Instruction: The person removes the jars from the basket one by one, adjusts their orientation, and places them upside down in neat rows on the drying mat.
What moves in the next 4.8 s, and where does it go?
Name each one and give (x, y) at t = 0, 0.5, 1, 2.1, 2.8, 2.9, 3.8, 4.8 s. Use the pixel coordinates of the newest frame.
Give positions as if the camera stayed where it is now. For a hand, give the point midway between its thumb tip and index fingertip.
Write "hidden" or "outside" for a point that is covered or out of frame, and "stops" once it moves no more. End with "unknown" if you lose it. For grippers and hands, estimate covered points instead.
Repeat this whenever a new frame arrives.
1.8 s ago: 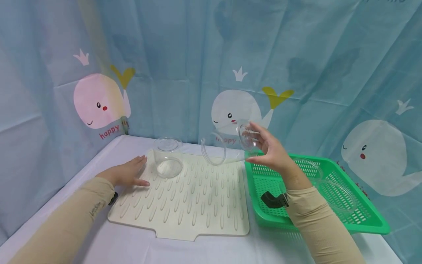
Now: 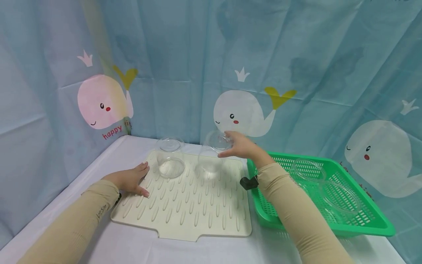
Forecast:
clear plastic jar: (214, 152) (214, 163) stops
clear plastic jar: (304, 177) (304, 177) (304, 177) (304, 177) (304, 177) (304, 177) (297, 181) (275, 178)
right hand: (217, 144) (214, 153) (214, 153) (245, 132) (292, 144) (297, 148) (298, 164) (279, 169)

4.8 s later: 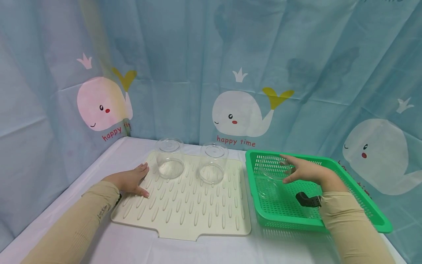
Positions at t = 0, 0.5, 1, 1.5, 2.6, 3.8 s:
clear plastic jar: (272, 176) (269, 177) (268, 176) (269, 173) (265, 167) (244, 158)
right hand: (278, 168) (275, 170) (273, 174) (274, 170) (264, 159) (239, 154)

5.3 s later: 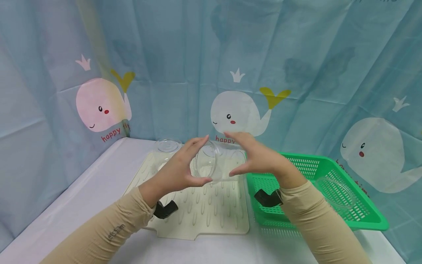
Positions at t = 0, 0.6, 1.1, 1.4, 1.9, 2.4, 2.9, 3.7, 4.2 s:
clear plastic jar: (220, 161) (218, 149) (217, 153) (216, 153) (217, 152) (217, 153) stops
left hand: (205, 159) (191, 147) (191, 149) (190, 148) (186, 148) (163, 143) (142, 148) (134, 171) (134, 186)
right hand: (222, 155) (236, 147) (234, 150) (235, 147) (236, 143) (234, 144) (232, 146) (230, 149) (228, 148)

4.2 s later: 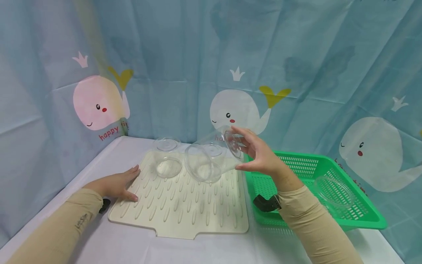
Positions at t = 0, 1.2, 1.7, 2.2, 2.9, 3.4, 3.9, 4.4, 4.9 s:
clear plastic jar: (214, 155) (168, 173) (164, 183) (160, 185) stops
right hand: (228, 147) (172, 163) (166, 173) (159, 176) (158, 170) (189, 144) (241, 134) (296, 146) (323, 175)

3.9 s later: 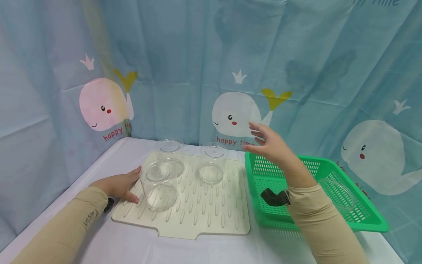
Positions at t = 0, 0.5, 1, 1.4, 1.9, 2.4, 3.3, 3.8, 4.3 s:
clear plastic jar: (335, 198) (335, 198) (327, 200) (319, 198) (291, 190) (283, 190) (272, 189) (272, 189) (271, 182)
right hand: (242, 135) (297, 147) (324, 177) (320, 179) (302, 174) (293, 179) (278, 185) (275, 186) (275, 179)

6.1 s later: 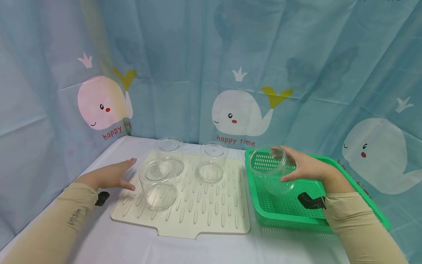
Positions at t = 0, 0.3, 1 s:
clear plastic jar: (272, 171) (272, 163) (253, 151)
left hand: (129, 175) (127, 160) (146, 141)
right hand: (273, 164) (271, 158) (255, 148)

